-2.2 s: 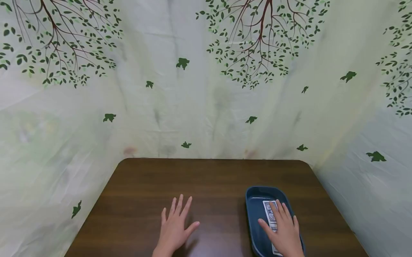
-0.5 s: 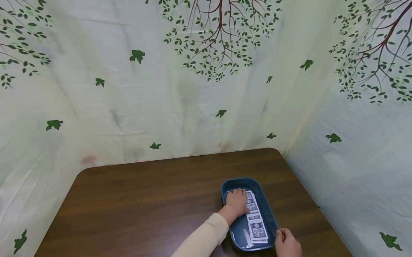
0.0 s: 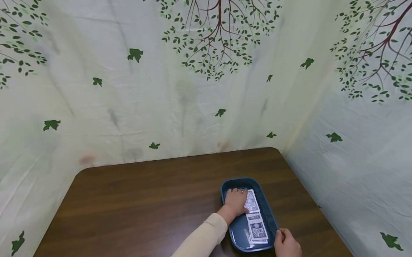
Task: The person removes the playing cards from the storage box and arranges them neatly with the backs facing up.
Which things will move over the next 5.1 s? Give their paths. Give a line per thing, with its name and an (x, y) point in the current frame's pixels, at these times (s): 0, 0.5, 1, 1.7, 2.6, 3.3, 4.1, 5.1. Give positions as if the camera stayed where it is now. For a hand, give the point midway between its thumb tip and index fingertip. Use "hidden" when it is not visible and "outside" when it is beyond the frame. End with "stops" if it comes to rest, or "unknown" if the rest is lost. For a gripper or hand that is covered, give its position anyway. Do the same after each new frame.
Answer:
blue-backed playing card: (251, 201) (252, 200) (250, 198) (251, 197) (220, 186) (210, 195) (208, 201) (208, 200)
left hand: (242, 200) (241, 198) (238, 193) (238, 187) (207, 180) (197, 188) (196, 194) (197, 194)

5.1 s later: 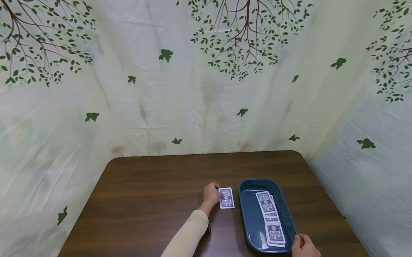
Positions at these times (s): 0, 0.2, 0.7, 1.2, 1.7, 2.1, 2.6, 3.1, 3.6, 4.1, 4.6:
blue-backed playing card: (266, 202) (266, 202) (266, 202) (266, 202) (266, 202) (266, 202) (266, 201) (267, 199) (265, 196) (266, 190) (256, 184)
left hand: (215, 191) (215, 190) (219, 185) (236, 180) (250, 186) (254, 193) (253, 196) (253, 194) (253, 187) (254, 179) (245, 172)

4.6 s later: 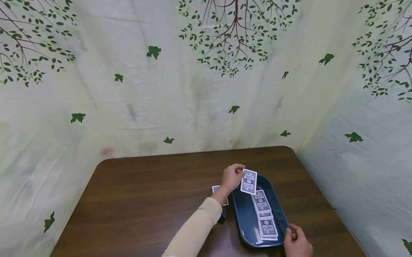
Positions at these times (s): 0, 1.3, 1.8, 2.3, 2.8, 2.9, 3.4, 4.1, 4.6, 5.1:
blue-backed playing card: (249, 181) (222, 186) (211, 193) (205, 195) stops
left hand: (238, 170) (211, 176) (200, 184) (193, 187) (193, 189) (194, 189) (194, 191) (195, 191) (204, 182) (226, 176)

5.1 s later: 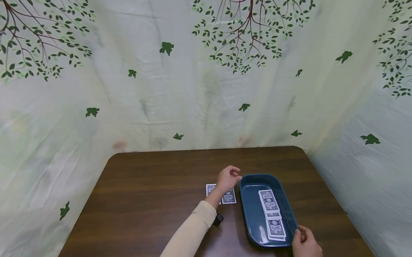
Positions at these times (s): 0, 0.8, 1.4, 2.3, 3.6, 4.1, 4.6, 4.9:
blue-backed playing card: (268, 200) (268, 200) (268, 200) (270, 199) (264, 193) (250, 194) (233, 195) (220, 193)
left hand: (234, 174) (260, 187) (259, 193) (257, 195) (254, 179) (241, 180) (224, 182) (210, 181)

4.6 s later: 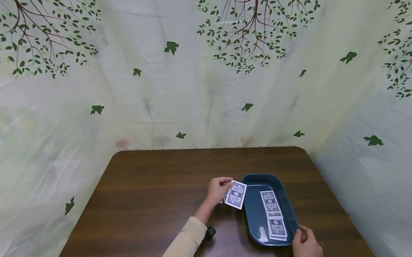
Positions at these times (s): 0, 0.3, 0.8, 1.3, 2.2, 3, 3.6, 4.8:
blue-backed playing card: (236, 194) (223, 191) (206, 191) (199, 192) stops
left hand: (227, 181) (213, 180) (195, 181) (188, 184) (189, 185) (190, 186) (191, 183) (231, 175)

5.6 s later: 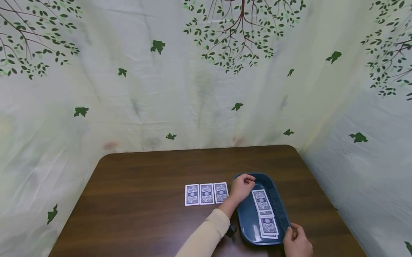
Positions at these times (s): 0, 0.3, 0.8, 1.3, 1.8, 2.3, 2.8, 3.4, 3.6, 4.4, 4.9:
blue-backed playing card: (262, 200) (262, 200) (263, 200) (263, 201) (264, 200) (264, 199) (264, 200) (262, 195) (261, 194) (245, 196) (223, 193)
left hand: (249, 181) (251, 185) (251, 194) (249, 196) (249, 193) (249, 191) (249, 191) (248, 184) (249, 182) (235, 182) (214, 181)

